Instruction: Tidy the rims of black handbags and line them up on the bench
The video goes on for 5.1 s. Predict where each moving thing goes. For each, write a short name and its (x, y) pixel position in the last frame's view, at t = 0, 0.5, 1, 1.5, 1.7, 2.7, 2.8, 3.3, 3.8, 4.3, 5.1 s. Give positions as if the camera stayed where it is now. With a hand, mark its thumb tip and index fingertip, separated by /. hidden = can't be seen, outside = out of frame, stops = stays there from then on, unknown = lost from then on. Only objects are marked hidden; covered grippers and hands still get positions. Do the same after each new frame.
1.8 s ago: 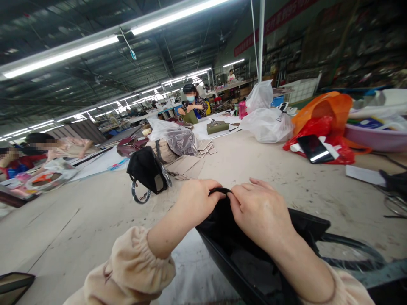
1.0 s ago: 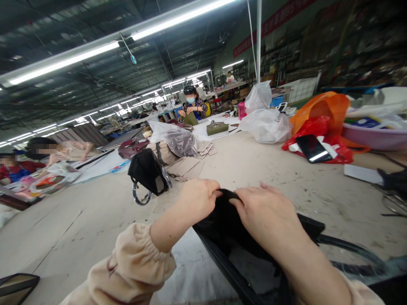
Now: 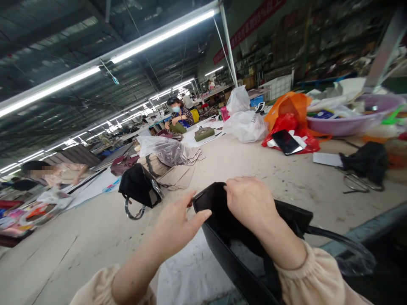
black handbag with plastic-wrapped handles: (249, 247) (236, 254) (240, 247) (238, 248) (236, 249) (232, 249) stops
left hand: (205, 208)/(199, 191) (184, 211)/(190, 189) (199, 203)/(196, 194) (200, 198)/(198, 203) (198, 196)/(196, 204) (197, 199)/(193, 207) (196, 199)/(193, 207) (196, 200)/(194, 207) (194, 200)/(197, 197) (195, 199)/(196, 199) (195, 198)/(195, 201)
right hand: (229, 187)/(231, 193) (223, 198)/(225, 204) (224, 191)/(229, 197) (223, 192)/(228, 198) (222, 192)/(228, 199) (211, 192)/(214, 199) (211, 192)/(214, 198) (205, 194)/(206, 196) stops

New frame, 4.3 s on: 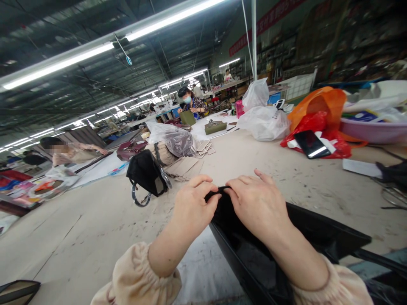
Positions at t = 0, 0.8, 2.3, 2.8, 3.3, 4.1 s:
black handbag with plastic-wrapped handles: (262, 258) (262, 257) hidden hidden (249, 276) (244, 289)

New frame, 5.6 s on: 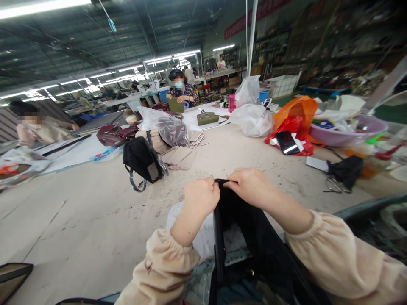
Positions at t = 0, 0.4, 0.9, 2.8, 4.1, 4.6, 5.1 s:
black handbag with plastic-wrapped handles: (245, 239) (244, 237) (246, 233) (243, 233) (237, 234) (238, 223) (243, 233)
left hand: (215, 183)/(211, 189) (216, 184)/(215, 174) (218, 180)/(221, 181) (216, 180)/(212, 183) (218, 185)/(212, 186) (220, 181)/(214, 189) (221, 180)/(214, 185)

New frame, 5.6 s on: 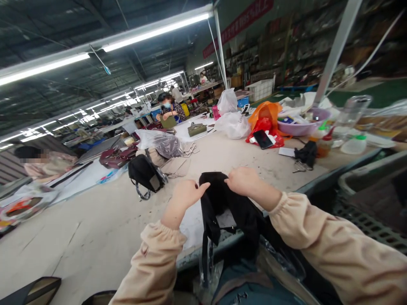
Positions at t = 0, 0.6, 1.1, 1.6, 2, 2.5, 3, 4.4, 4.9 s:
black handbag with plastic-wrapped handles: (226, 210) (228, 206) (229, 208) (225, 206) (225, 207) (225, 206) (225, 208) (215, 214) (211, 189)
left hand: (208, 185)/(196, 194) (204, 198)/(199, 210) (205, 199)/(201, 211) (208, 216)/(200, 229) (204, 215)/(202, 230) (200, 193)/(192, 208) (206, 175)/(202, 179) (195, 178)/(194, 188) unknown
right hand: (225, 180)/(231, 181) (238, 188)/(246, 195) (254, 209)/(267, 220) (253, 218)/(271, 228) (230, 188)/(248, 193) (222, 174)/(229, 177) (213, 175)/(219, 174) unknown

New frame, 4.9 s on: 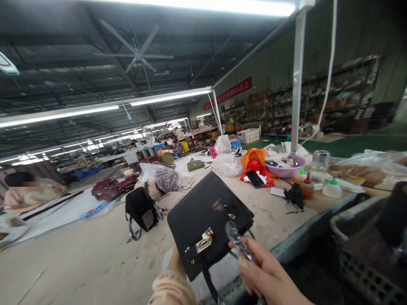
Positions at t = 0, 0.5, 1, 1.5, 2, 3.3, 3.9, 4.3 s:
black handbag with plastic-wrapped handles: (210, 222) (203, 234) (201, 232) (204, 249) (210, 253) stops
right hand: (239, 256)/(230, 248) outside/(194, 280) (227, 241)/(227, 227) (257, 304)/(254, 304) unknown

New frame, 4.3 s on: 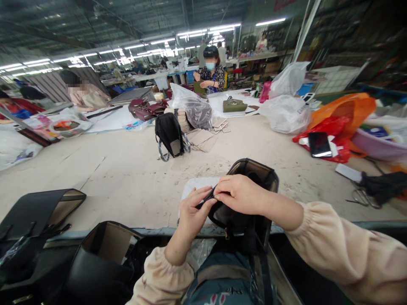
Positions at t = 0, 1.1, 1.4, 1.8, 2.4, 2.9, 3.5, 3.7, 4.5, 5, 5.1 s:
black handbag with plastic-wrapped handles: (245, 210) (247, 206) (246, 203) (247, 203) (245, 204) (247, 199) (249, 197) stops
left hand: (213, 200)/(214, 192) (211, 196)/(214, 191) (212, 195)/(214, 190) (214, 195)/(216, 191) (212, 191)/(213, 189) (220, 190)/(220, 188) (215, 183)/(215, 180) (216, 183)/(215, 182) (220, 184)/(218, 185) (225, 182)/(224, 183) (225, 181)/(224, 183)
right hand: (218, 195)/(217, 201) (230, 185)/(232, 187) (230, 181)/(231, 182) (230, 179)/(233, 182) (231, 179)/(228, 171) (234, 178)/(232, 175) (239, 175)/(237, 167) (240, 173)/(236, 166) (239, 171)/(236, 169) stops

